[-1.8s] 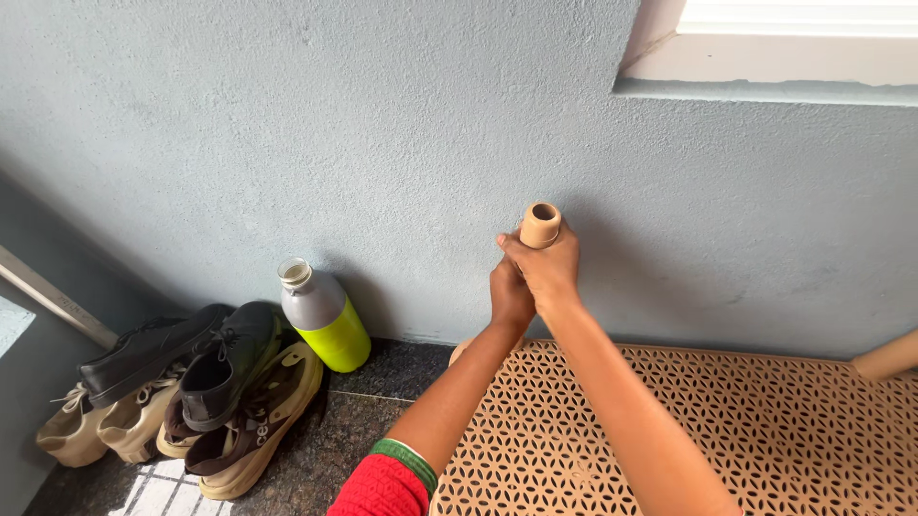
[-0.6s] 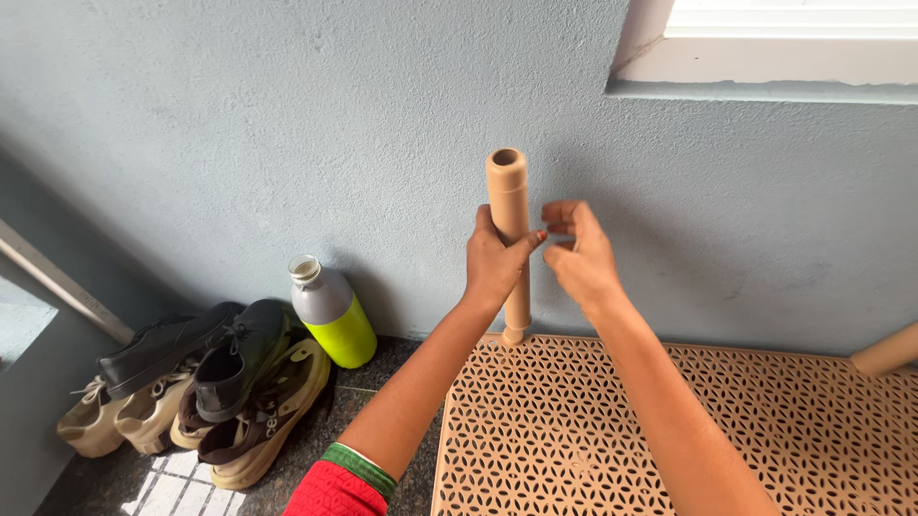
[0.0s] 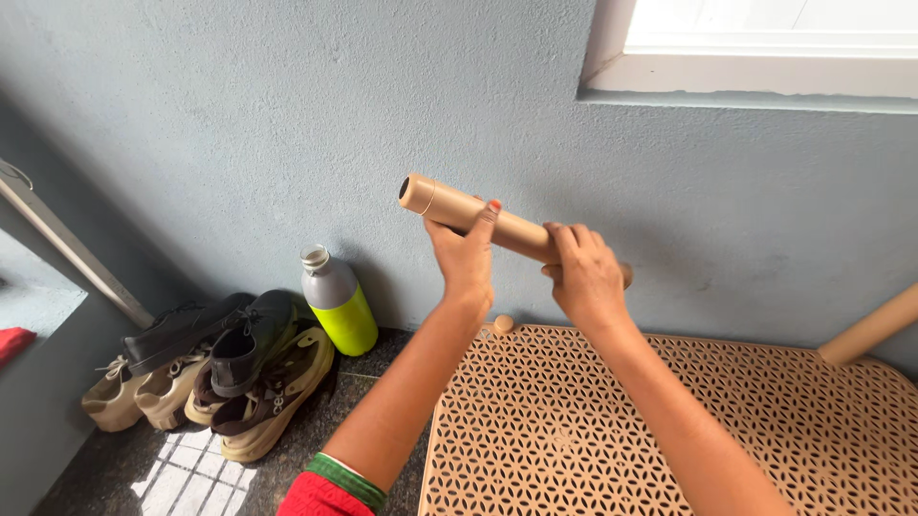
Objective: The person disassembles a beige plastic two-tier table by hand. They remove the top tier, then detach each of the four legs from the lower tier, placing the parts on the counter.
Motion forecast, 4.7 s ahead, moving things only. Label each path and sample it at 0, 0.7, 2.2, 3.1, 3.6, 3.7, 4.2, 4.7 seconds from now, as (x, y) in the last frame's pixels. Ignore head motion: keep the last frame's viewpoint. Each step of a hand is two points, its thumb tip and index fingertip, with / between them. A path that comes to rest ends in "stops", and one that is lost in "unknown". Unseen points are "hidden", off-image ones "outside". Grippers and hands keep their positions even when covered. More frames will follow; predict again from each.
beige plastic table leg: (516, 234) (556, 244) (760, 334) outside outside outside outside outside
left hand: (496, 207)/(453, 194) (456, 241)/(422, 209) (614, 364)/(658, 319) outside outside outside outside outside
right hand: (546, 269)/(548, 226) (598, 262)/(588, 220) (809, 345)/(812, 300) outside outside outside outside outside

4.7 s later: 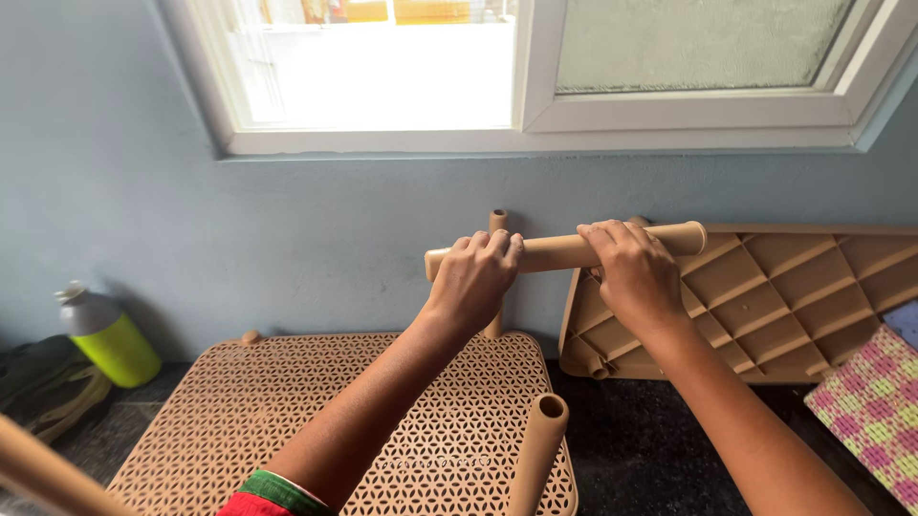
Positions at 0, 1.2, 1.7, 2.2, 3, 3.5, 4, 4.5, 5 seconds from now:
beige plastic table leg: (565, 252) (669, 269) (699, 298) (698, 324) (731, 386) (743, 391) (737, 383) (727, 373) (727, 373)
left hand: (491, 265)/(512, 233) (610, 280)/(628, 256) (650, 314)/(666, 290) (658, 340)/(669, 323) (670, 422)/(699, 395) (678, 426)/(698, 405) (689, 411)/(707, 384) (714, 362)/(741, 331) (696, 294)/(727, 262)
right hand: (598, 262)/(584, 230) (704, 276)/(690, 251) (725, 312)/(715, 283) (721, 328)/(715, 311) (756, 398)/(743, 375) (768, 396)/(754, 377) (743, 398)/(742, 379) (750, 354)/(752, 329) (750, 298)/(762, 269)

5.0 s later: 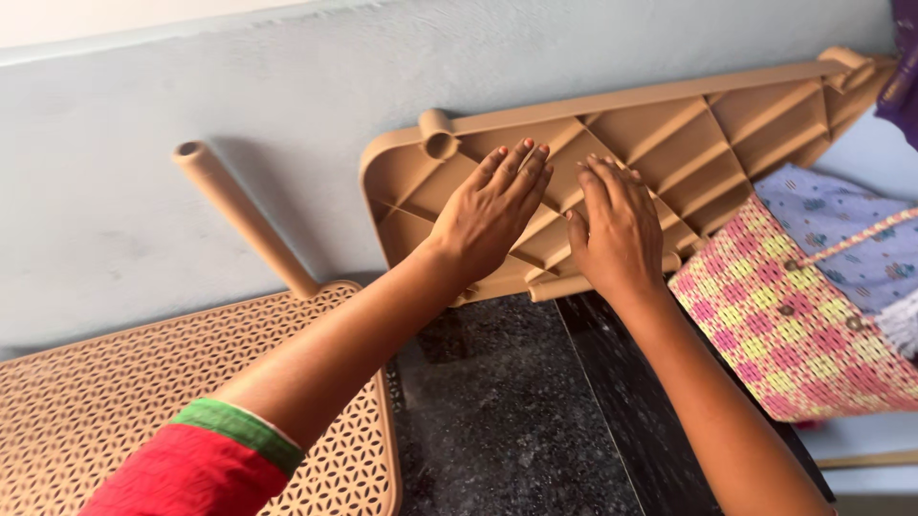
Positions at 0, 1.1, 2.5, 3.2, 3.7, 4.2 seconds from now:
beige plastic table leg: (247, 221) hidden (310, 216) stops
left hand: (508, 215)/(542, 165) (227, 194)/(218, 126) (337, 306)/(310, 266) (334, 333)/(320, 282) stops
right hand: (572, 212)/(584, 169) (269, 192)/(253, 137) (237, 201)/(272, 188) (229, 219)/(240, 206) (226, 210)/(240, 202) (229, 206)/(243, 199)

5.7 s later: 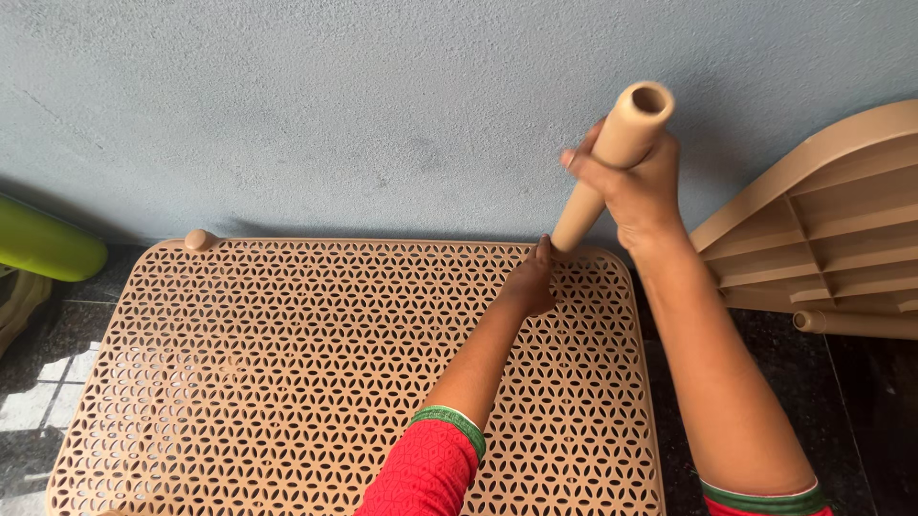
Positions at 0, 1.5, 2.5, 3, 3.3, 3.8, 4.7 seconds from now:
beige plastic table leg: (607, 171) (601, 152) (764, 191) (913, 198) outside outside outside
left hand: (545, 301)/(540, 232) (527, 226)/(516, 176) (654, 221)/(705, 156) (768, 227)/(851, 152) (867, 229)/outside outside outside
right hand: (568, 161)/(593, 141) (639, 136)/(767, 78) (749, 205)/(795, 143) (881, 216)/outside outside outside outside

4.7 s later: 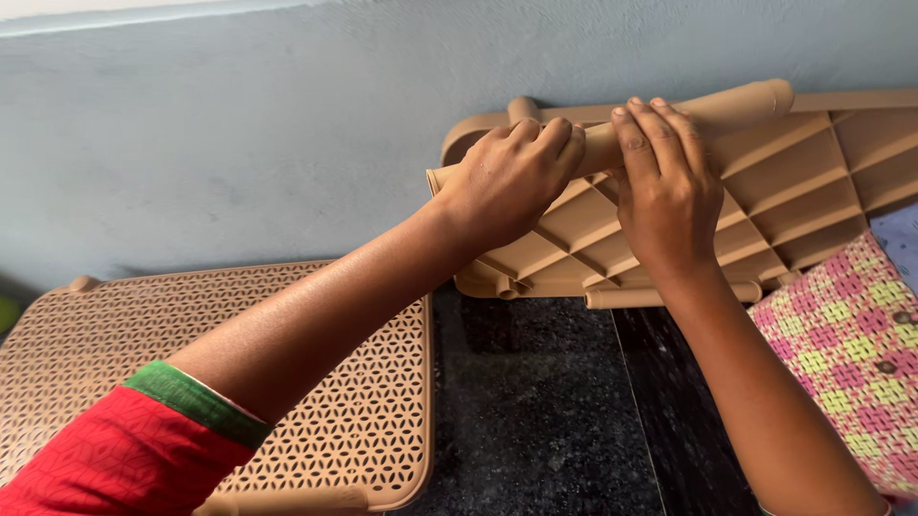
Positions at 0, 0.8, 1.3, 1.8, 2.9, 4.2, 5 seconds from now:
beige plastic table leg: (605, 143) (675, 203) (659, 264) (671, 293) (677, 306) (678, 326) (678, 326)
left hand: (545, 174)/(571, 125) (612, 246)/(643, 199) (592, 287)/(637, 257) (612, 313)/(650, 289) (606, 344)/(627, 322) (630, 291)/(694, 233) (463, 345)/(486, 239)
right hand: (616, 153)/(619, 114) (680, 216)/(678, 193) (668, 273)/(664, 251) (685, 300)/(678, 280) (696, 317)/(689, 296) (713, 274)/(747, 217) (520, 295)/(562, 210)

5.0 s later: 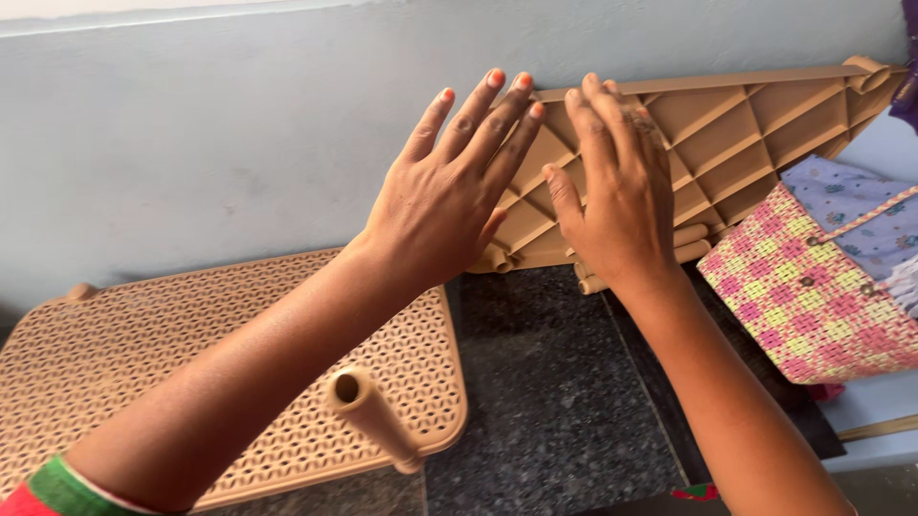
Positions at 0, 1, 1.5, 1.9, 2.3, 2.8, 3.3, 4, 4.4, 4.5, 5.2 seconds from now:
beige perforated table tier with legs: (229, 380) (229, 380) (229, 380) (229, 380) (229, 380) outside outside outside outside outside outside
left hand: (513, 208)/(537, 103) (416, 307)/(389, 171) (354, 404)/(311, 277) (312, 475)/(277, 366) (317, 504)/(292, 410) outside/(326, 461) outside outside outside outside outside
right hand: (548, 167)/(575, 92) (402, 238)/(426, 162) (353, 327)/(391, 254) (396, 343)/(419, 291) (400, 374)/(415, 341) outside/(336, 484) outside/(389, 495) outside/(443, 493) outside/(412, 506) outside/(427, 504) outside

